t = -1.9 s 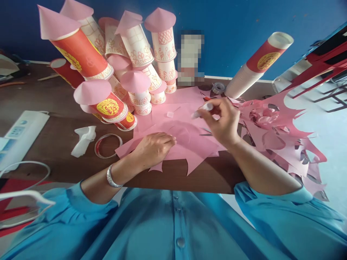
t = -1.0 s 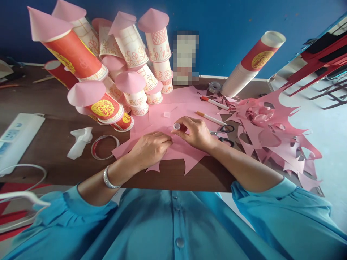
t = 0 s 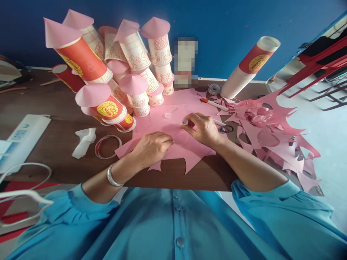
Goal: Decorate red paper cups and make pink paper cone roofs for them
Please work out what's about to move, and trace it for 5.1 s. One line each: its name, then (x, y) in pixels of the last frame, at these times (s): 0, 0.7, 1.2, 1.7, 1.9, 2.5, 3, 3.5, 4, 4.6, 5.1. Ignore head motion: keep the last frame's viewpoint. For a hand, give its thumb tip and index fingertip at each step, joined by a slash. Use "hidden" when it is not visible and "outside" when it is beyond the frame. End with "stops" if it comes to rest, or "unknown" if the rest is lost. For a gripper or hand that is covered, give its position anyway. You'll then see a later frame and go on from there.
glue stick: (184, 124) (189, 112) (181, 120) (177, 123) (176, 122) (192, 104) (185, 113) (182, 116) (211, 110) stops
clear glue stick cap: (168, 116) (168, 116) hidden hidden hidden hidden (169, 116) (171, 118) (202, 110) stops
pink paper piece for a cone roof: (178, 138) (178, 138) (178, 138) (178, 138) (178, 138) (178, 138) (178, 138) (178, 138) (178, 138) (179, 133) (183, 116)
left hand: (164, 142)/(173, 144) (172, 136)/(171, 128) (175, 124)/(176, 121) (173, 125)/(172, 123) (173, 125)/(171, 124) (169, 123)/(170, 110) (170, 121)/(170, 116) (170, 122)/(169, 117) (174, 135)/(174, 124) (172, 134)/(171, 128) (173, 123)/(169, 116)
right hand: (180, 124)/(186, 125) (198, 109)/(194, 108) (191, 114)/(186, 118) (186, 119)/(184, 117) (186, 122)/(184, 116) (199, 106)/(199, 105) (193, 112)/(192, 111) (187, 117)/(187, 115) (217, 111)/(213, 108) (178, 138)/(182, 129) (179, 128)/(193, 130)

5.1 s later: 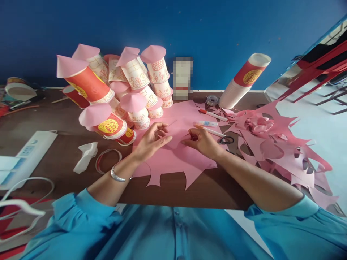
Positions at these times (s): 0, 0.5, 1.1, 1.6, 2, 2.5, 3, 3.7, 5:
pink paper piece for a cone roof: (177, 135) (171, 142) (172, 146) (172, 149) (172, 148) (173, 149) (174, 149) (173, 150) (175, 152)
left hand: (171, 137)/(168, 129) (168, 136)/(163, 142) (172, 141)/(170, 146) (174, 142)/(171, 146) (174, 142)/(169, 146) (174, 142)/(170, 145) (175, 144)/(174, 147) (178, 149)/(174, 149) (178, 146)/(173, 150)
right hand: (178, 141)/(192, 143) (176, 144)/(185, 147) (175, 145)/(181, 146) (177, 144)/(180, 136) (177, 147)/(179, 138) (177, 146)/(178, 143) (177, 146)/(182, 147) (177, 143)/(186, 150) (174, 156)/(177, 156)

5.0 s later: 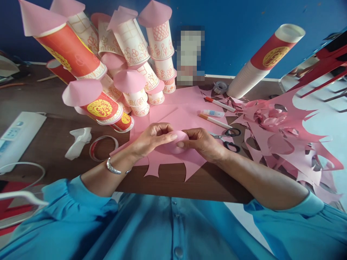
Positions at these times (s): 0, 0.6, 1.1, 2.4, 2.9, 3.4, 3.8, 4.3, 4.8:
pink paper piece for a cone roof: (177, 142) (178, 141) (177, 141) (176, 127) (174, 127) (173, 123) (174, 127) (175, 133) (173, 127)
left hand: (180, 135)/(173, 140) (178, 133)/(171, 139) (177, 134)/(171, 138) (167, 119)/(163, 124) (166, 118)/(161, 123) (168, 122)/(163, 125) (169, 125)/(164, 128) (175, 130)/(171, 132) (168, 122)/(167, 124)
right hand: (174, 146)/(178, 146) (175, 146)/(177, 147) (178, 137)/(182, 143) (190, 123)/(188, 132) (190, 123)/(186, 131) (190, 123)/(185, 130) (183, 132)/(183, 132) (179, 135)/(181, 136) (186, 127)/(185, 130)

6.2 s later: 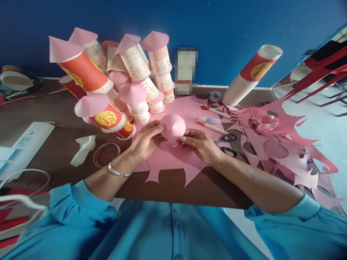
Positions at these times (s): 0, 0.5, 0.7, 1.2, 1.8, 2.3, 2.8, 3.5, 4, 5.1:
pink paper piece for a cone roof: (173, 128) (174, 135) (174, 134) (173, 135) (175, 141) (175, 143) (170, 129) (164, 124) (162, 122) (163, 121)
black-handled scissors: (221, 142) (221, 142) (221, 142) (221, 142) (221, 142) (221, 142) (221, 142) (221, 142) (216, 143) (176, 134)
left hand: (165, 126)/(162, 127) (170, 133)/(171, 133) (170, 132)/(170, 130) (167, 129)/(167, 134) (172, 136)/(168, 139) (171, 137)/(168, 140) (161, 127)/(159, 128) (158, 123)/(156, 121) (157, 122)/(156, 116) (156, 120)/(155, 116)
right hand: (181, 137)/(180, 140) (184, 134)/(185, 140) (188, 129)/(186, 137) (184, 134)/(185, 139) (184, 135)/(185, 142) (184, 133)/(187, 142) (188, 129)/(188, 133) (208, 129)/(201, 124) (228, 146)/(223, 144) (176, 141)/(175, 135)

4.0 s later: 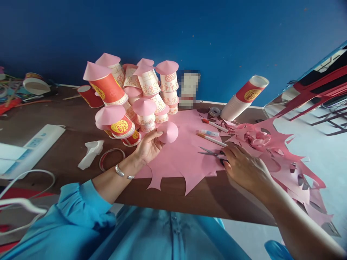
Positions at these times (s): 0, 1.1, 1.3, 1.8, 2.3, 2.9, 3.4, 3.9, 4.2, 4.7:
black-handled scissors: (216, 154) (185, 144) (182, 142) (183, 141) (182, 142) (181, 142) (182, 142) (181, 144) stops
right hand: (226, 158)/(221, 155) (180, 150)/(178, 144) (180, 153)/(175, 148) (181, 154)/(178, 152) stops

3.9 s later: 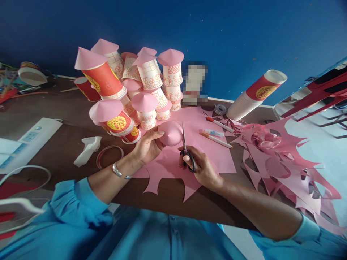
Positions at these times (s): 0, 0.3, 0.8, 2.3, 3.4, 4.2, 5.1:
left hand: (165, 132)/(169, 127) (165, 132)/(169, 127) (163, 131)/(164, 126) (161, 129)/(160, 120) (161, 129)/(160, 125) (162, 129)/(160, 126) (163, 131)/(161, 129)

